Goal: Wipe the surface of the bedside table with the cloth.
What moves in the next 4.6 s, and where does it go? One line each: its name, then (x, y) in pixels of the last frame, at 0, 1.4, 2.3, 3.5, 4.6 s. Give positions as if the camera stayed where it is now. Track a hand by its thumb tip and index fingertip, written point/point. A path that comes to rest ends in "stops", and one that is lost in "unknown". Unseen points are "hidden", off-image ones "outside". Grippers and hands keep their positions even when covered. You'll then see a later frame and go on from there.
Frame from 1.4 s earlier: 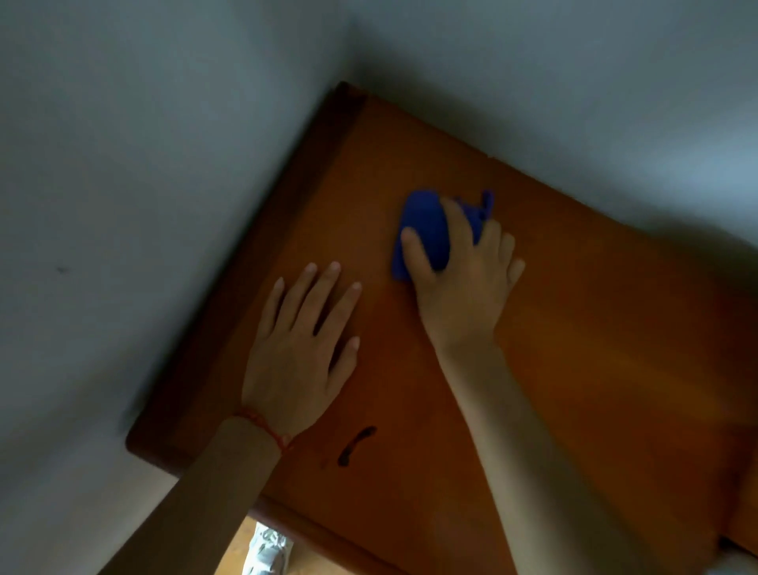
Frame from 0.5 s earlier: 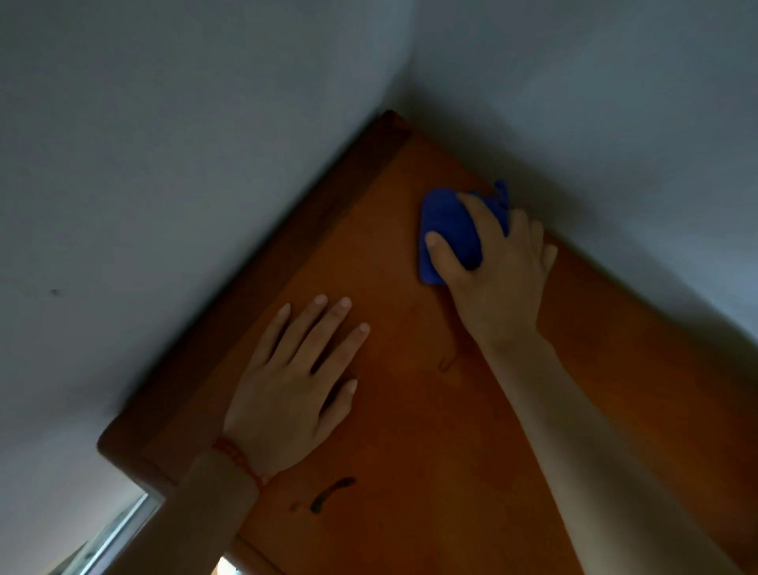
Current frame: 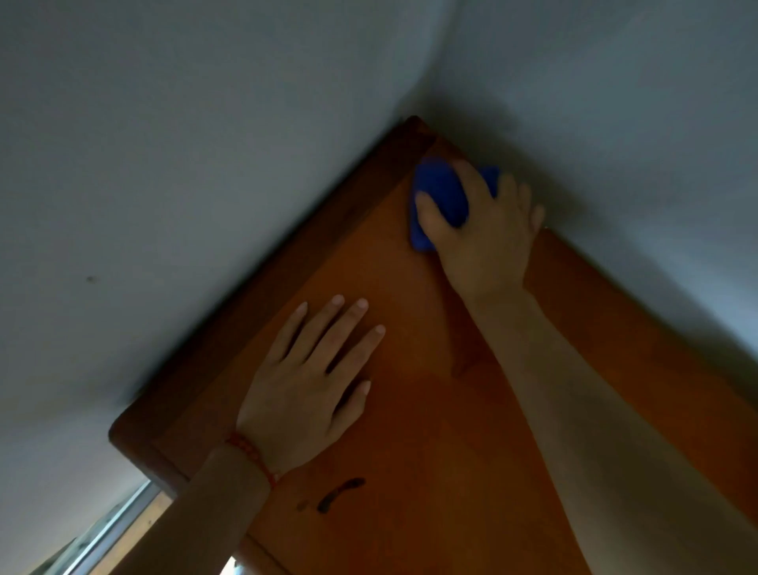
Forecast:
blue cleaning cloth: (449, 202) (362, 256) (286, 368) (137, 443) outside
left hand: (366, 370)/(377, 318) (262, 433)/(253, 375) (202, 462)/(184, 402) (139, 531)/(116, 478) outside
right hand: (423, 191)/(453, 160) (330, 258)/(370, 215) (250, 376)/(299, 322) (97, 478)/(138, 406) outside/(168, 559)

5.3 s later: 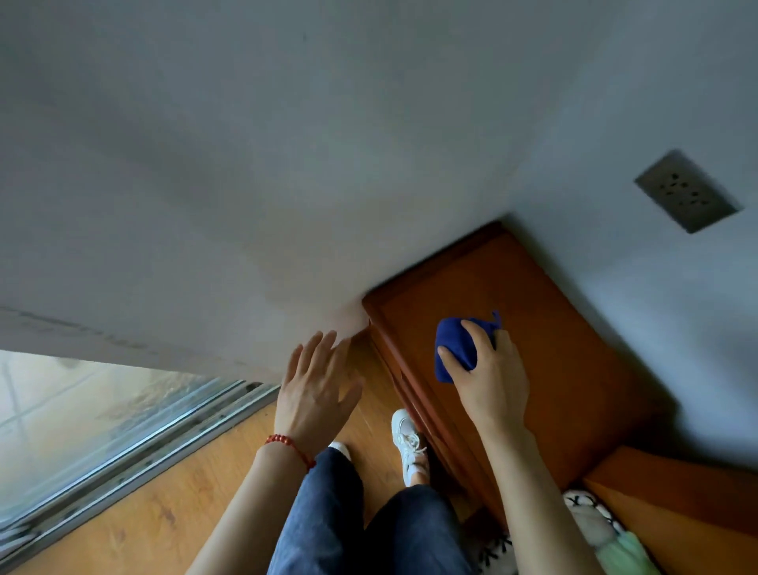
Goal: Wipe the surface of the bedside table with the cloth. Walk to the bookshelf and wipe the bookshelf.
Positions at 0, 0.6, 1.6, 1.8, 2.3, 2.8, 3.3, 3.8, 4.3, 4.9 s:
blue cleaning cloth: (463, 345) (612, 479) outside outside outside outside outside outside hidden hidden
left hand: (359, 377)/(342, 351) (466, 411)/(451, 372) outside outside outside outside outside unknown
right hand: (440, 351)/(462, 324) (581, 465)/(621, 453) outside outside outside outside outside outside unknown

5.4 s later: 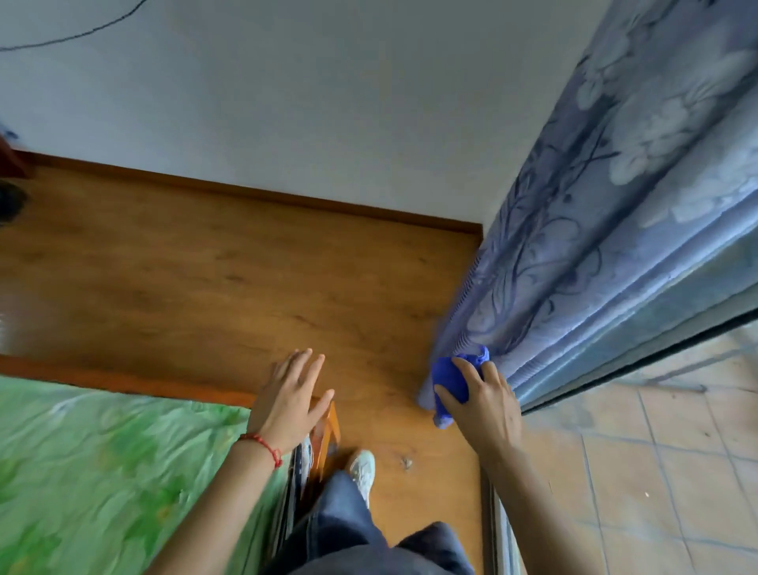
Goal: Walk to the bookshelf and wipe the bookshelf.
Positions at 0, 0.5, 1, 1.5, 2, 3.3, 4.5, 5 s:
blue cleaning cloth: (456, 383) (406, 249) (306, 172) (218, 179) (77, 145) outside outside outside
left hand: (331, 383)/(314, 373) (307, 266)/(292, 265) (241, 221)/(233, 254) (165, 231)/(166, 269) outside outside outside outside
right hand: (439, 391)/(454, 366) (393, 255)/(404, 235) (299, 181)/(293, 164) (219, 188)/(212, 180) (74, 155)/(65, 141) outside outside outside

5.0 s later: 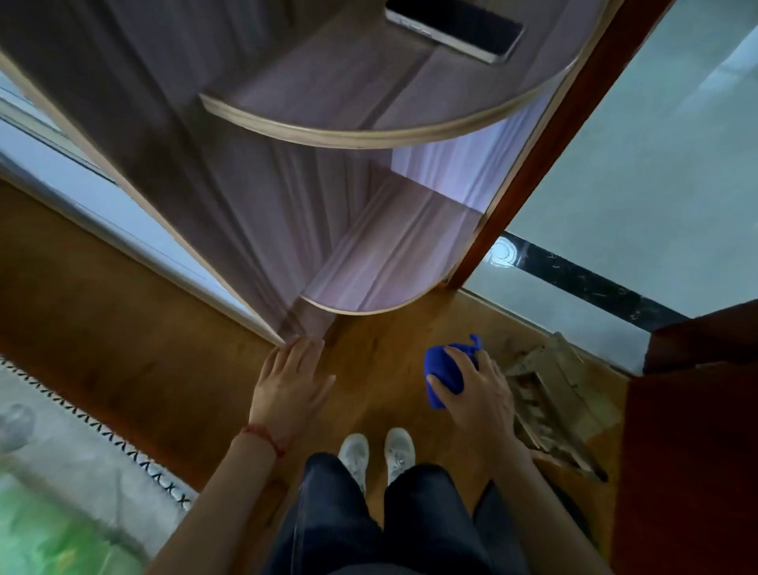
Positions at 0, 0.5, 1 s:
blue cleaning cloth: (450, 371) (412, 313) (382, 261)
left hand: (332, 375)/(316, 351) (340, 331)/(323, 324) (333, 321)/(317, 314)
right hand: (432, 375)/(449, 349) (399, 314)/(412, 298) (373, 259)/(382, 246)

